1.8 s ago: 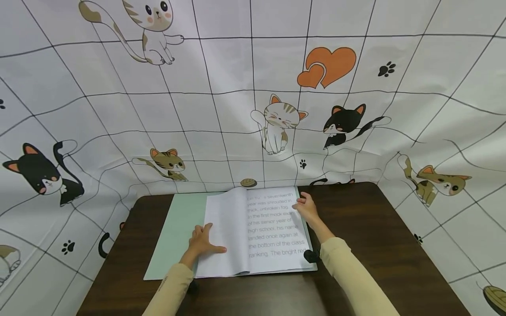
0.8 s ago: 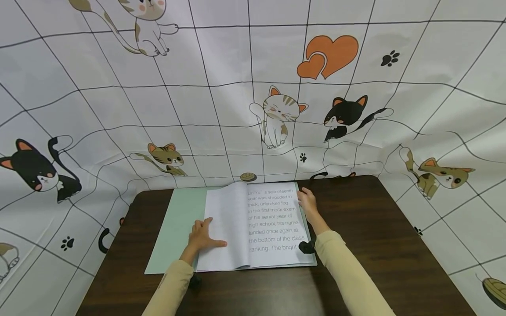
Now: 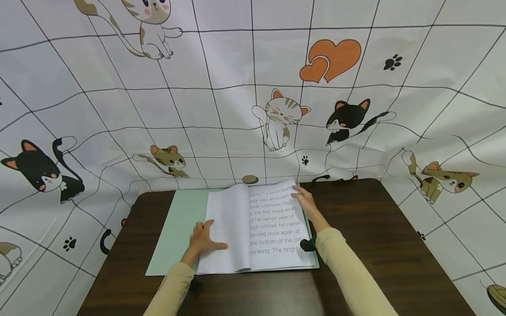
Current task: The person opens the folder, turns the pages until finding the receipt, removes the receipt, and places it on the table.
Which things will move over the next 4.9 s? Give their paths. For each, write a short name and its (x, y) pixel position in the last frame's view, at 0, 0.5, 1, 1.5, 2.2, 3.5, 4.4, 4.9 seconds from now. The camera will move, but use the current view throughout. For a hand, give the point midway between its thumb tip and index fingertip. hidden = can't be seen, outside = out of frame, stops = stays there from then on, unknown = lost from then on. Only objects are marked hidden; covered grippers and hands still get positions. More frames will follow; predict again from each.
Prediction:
left hand: (217, 232) (217, 233) (218, 232) (217, 233) (217, 233) (217, 233) (226, 229) (250, 208)
right hand: (289, 189) (289, 195) (289, 199) (288, 203) (288, 210) (289, 221) (283, 222) (275, 225)

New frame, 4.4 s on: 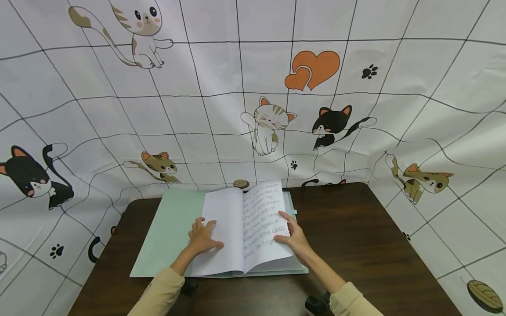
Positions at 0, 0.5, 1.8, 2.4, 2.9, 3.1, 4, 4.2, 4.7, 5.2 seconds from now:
white printed page: (265, 225) (262, 223) (250, 223) (247, 225) (244, 224) (242, 225) (234, 230) (233, 231) (229, 232) (226, 232)
left hand: (217, 233) (241, 212) (260, 193) (248, 197) (238, 200) (236, 203) (222, 218) (220, 221) (215, 221) (213, 222)
right hand: (273, 225) (265, 228) (250, 234) (248, 237) (246, 239) (245, 241) (247, 242) (248, 241) (255, 238) (267, 234)

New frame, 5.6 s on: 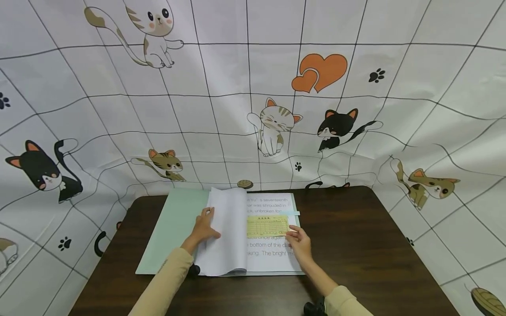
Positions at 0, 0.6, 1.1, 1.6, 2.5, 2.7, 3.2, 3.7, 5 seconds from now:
yellow paper receipt: (267, 226) (267, 226) (267, 226) (264, 225) (265, 224) (265, 224) (265, 224) (267, 225) (281, 227)
right hand: (285, 230) (290, 218) (284, 217) (281, 217) (280, 222) (280, 222) (280, 221) (279, 223) (294, 222)

